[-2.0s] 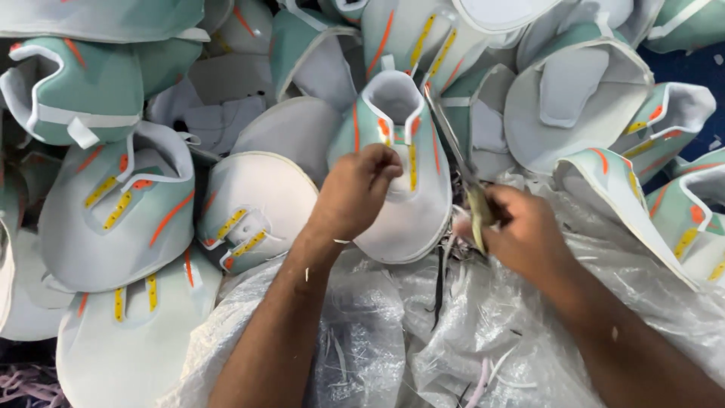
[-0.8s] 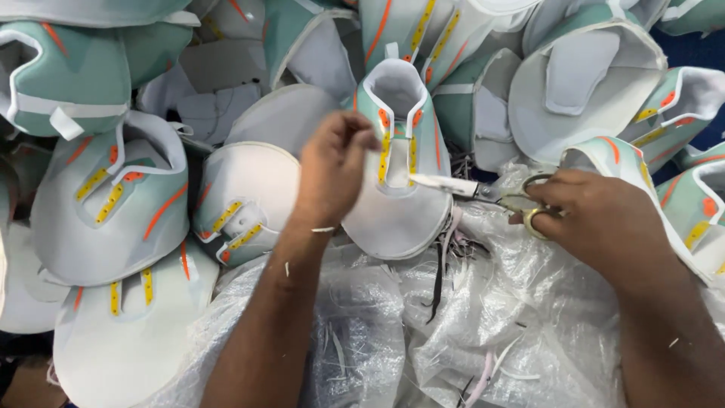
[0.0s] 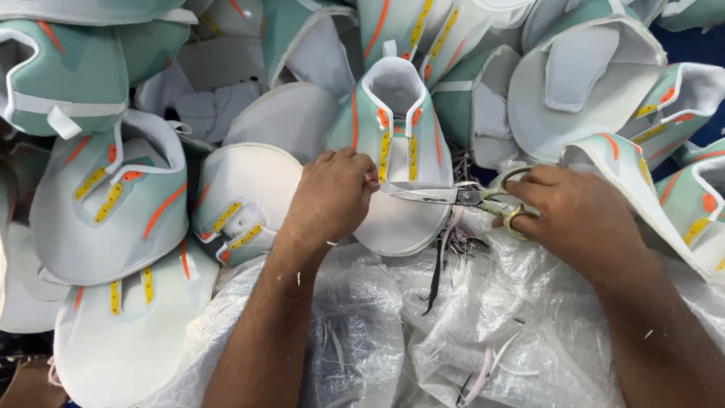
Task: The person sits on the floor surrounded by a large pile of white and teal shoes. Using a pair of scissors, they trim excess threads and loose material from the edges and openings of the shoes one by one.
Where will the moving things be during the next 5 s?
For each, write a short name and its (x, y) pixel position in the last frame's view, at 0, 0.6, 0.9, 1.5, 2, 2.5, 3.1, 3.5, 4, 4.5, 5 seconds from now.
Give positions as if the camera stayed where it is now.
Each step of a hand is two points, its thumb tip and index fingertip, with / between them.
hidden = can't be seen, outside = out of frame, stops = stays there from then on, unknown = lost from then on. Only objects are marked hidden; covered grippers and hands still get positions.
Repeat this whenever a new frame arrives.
scissors with olive-gold handles: (469, 197) (468, 191) (465, 190) (503, 145) (544, 122) (451, 211) (453, 209) (454, 196) (456, 210) (522, 159) (520, 146)
white and teal shoe upper: (399, 159) (398, 158) (399, 159) (398, 156) (412, 117) (424, 108) (420, 100) (429, 100) (425, 100) (415, 147) (403, 121)
left hand: (374, 184)/(370, 177) (372, 180)/(369, 176) (382, 185)/(379, 178) (432, 175)/(414, 164) (419, 168)/(403, 159) (408, 150)/(402, 125) (401, 147)/(404, 137) (414, 154)/(415, 143) (407, 150)/(407, 137) (322, 123)/(375, 109) (397, 137)/(368, 99)
right hand: (513, 222)/(510, 190) (515, 221)/(511, 186) (513, 209)/(506, 181) (526, 186)/(535, 162) (510, 172)/(515, 165) (536, 263)/(473, 281) (520, 262)/(471, 274) (507, 255)/(474, 261) (502, 270)/(468, 271) (487, 232)/(472, 183) (482, 202)/(506, 165)

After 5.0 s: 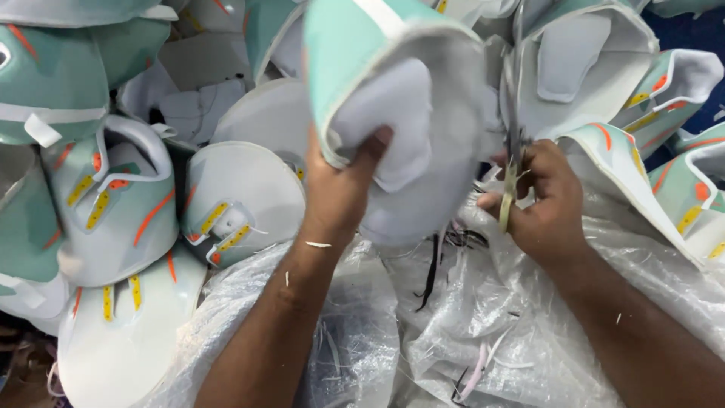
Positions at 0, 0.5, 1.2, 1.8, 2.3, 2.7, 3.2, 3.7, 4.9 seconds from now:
scissors with olive-gold handles: (513, 142) (442, 185) (449, 177) (430, 201) (441, 194) (471, 190) (455, 183) (475, 152) (476, 130)
white and teal shoe upper: (394, 119) (321, 100) (330, 102) (317, 97) (329, 100) (324, 94) (255, 79) (300, 86) (307, 99)
left hand: (388, 135)/(358, 97) (317, 116)/(281, 92) (316, 118)/(277, 93) (323, 123)/(275, 100) (318, 124)/(280, 100) (339, 128)/(278, 105) (302, 119)/(215, 109) (278, 105)/(258, 73) (259, 118)/(278, 79)
right hand: (476, 200)/(500, 161) (460, 228)/(469, 199) (453, 218)/(473, 197) (450, 239)/(460, 208) (450, 230)/(472, 218) (451, 232)/(480, 218) (462, 214)/(462, 208) (475, 188)/(488, 181) (466, 172)/(508, 144)

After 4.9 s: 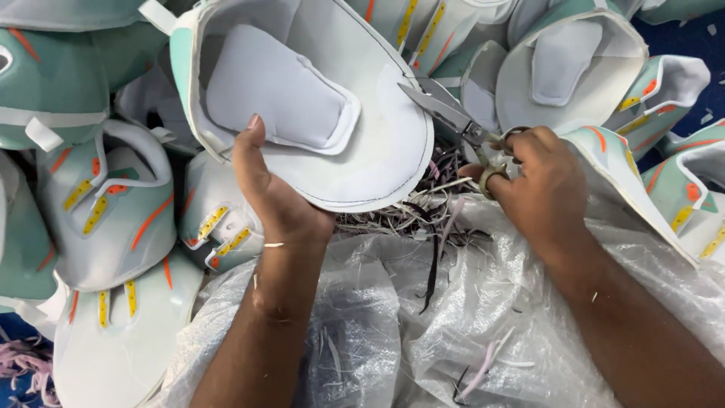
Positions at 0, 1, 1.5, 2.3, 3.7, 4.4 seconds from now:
scissors with olive-gold handles: (473, 134) (499, 204) (534, 127) (517, 139) (461, 167) (466, 166)
white and teal shoe upper: (304, 102) (479, 111) (392, 130) (461, 158) (374, 127) (371, 122)
left hand: (255, 120)/(274, 81) (458, 278)/(436, 117) (290, 171)/(356, 87) (433, 249)/(459, 182) (307, 192)/(343, 90) (309, 192)/(346, 89)
right hand: (464, 175)/(505, 148) (492, 167)/(482, 164) (501, 163)/(496, 169) (473, 167)/(471, 157) (443, 208)/(468, 198) (448, 207)/(471, 198)

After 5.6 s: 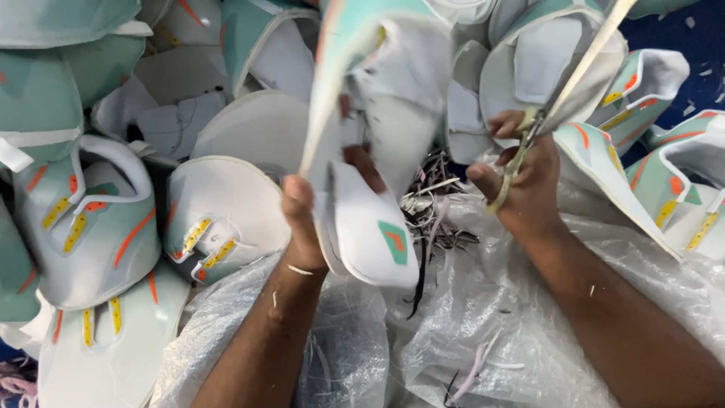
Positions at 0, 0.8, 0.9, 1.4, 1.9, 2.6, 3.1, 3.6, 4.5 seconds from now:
scissors with olive-gold handles: (539, 122) (450, 202) (434, 185) (447, 164) (455, 159) (467, 148) (480, 152) (439, 169) (456, 171)
white and teal shoe upper: (368, 130) (350, 226) (262, 186) (351, 211) (345, 197) (401, 196) (415, 201) (398, 252) (298, 235)
left hand: (285, 181)/(348, 114) (387, 174)/(371, 114) (376, 170)/(357, 112) (327, 171)/(297, 122) (335, 158)/(285, 108) (406, 166)/(330, 91) (417, 178)/(354, 91) (398, 171)/(402, 125) (350, 205)/(354, 186)
right hand: (467, 170)/(498, 135) (439, 219)/(431, 226) (436, 234)/(432, 227) (444, 203)/(477, 180) (448, 194)/(476, 178) (442, 197)/(433, 194) (452, 181)/(448, 189) (438, 214)/(431, 209) (442, 234)/(473, 189)

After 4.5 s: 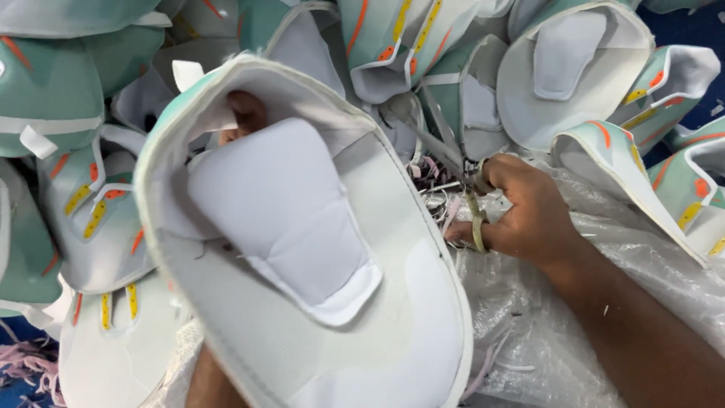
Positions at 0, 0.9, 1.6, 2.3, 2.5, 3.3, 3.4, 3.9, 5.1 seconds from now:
scissors with olive-gold handles: (468, 172) (464, 176) (465, 153) (637, 107) (624, 125) (474, 159) (473, 159) (543, 124) (643, 159)
white and teal shoe upper: (306, 232) (398, 245) (376, 219) (350, 147) (322, 158) (274, 141) (274, 143) (304, 149) outside
left hand: (359, 204)/(364, 185) (337, 221)/(340, 202) (316, 136)/(316, 115) (300, 118)/(284, 97) (300, 117)/(282, 94) (233, 110)/(226, 84) (234, 110)/(227, 83) (266, 117)/(276, 91) (246, 122)/(295, 118)
right hand: (451, 237)/(485, 191) (454, 222)/(459, 202) (454, 192)/(453, 186) (567, 129)/(566, 134) (537, 183)/(567, 137) (459, 194)/(504, 159) (459, 193)/(504, 160) (499, 166)/(516, 173) (599, 186)/(677, 163)

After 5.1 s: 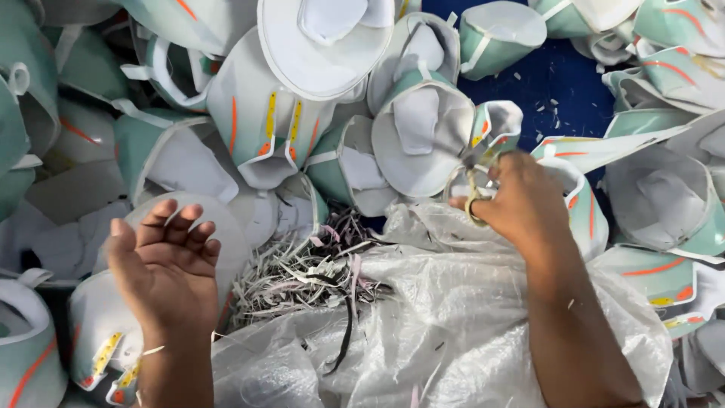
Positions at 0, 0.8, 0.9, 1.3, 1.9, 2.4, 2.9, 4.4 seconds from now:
scissors with olive-gold handles: (476, 176) (380, 230) (358, 234) (373, 239) (348, 248) (324, 270) (365, 216) (345, 219)
white and teal shoe upper: (467, 187) (300, 221) (311, 218) (219, 164) (216, 180) (171, 187) (193, 188) (199, 190)
white and teal shoe upper: (575, 210) (380, 156) (333, 168) stops
white and teal shoe upper: (651, 289) (468, 160) (424, 182) stops
left hand: (112, 228)/(170, 211) (366, 301)/(351, 254) (344, 263)/(345, 258) (196, 216)/(202, 200) (187, 211)/(189, 196) (67, 225)/(82, 189) (65, 232)/(128, 176) (108, 226)/(130, 187)
right hand: (455, 203)/(498, 174) (351, 277)/(364, 262) (335, 289)/(345, 280) (359, 283)/(349, 280) (344, 286)/(343, 302) (353, 299)/(324, 326) (356, 268)/(369, 233) (363, 250)/(370, 230)

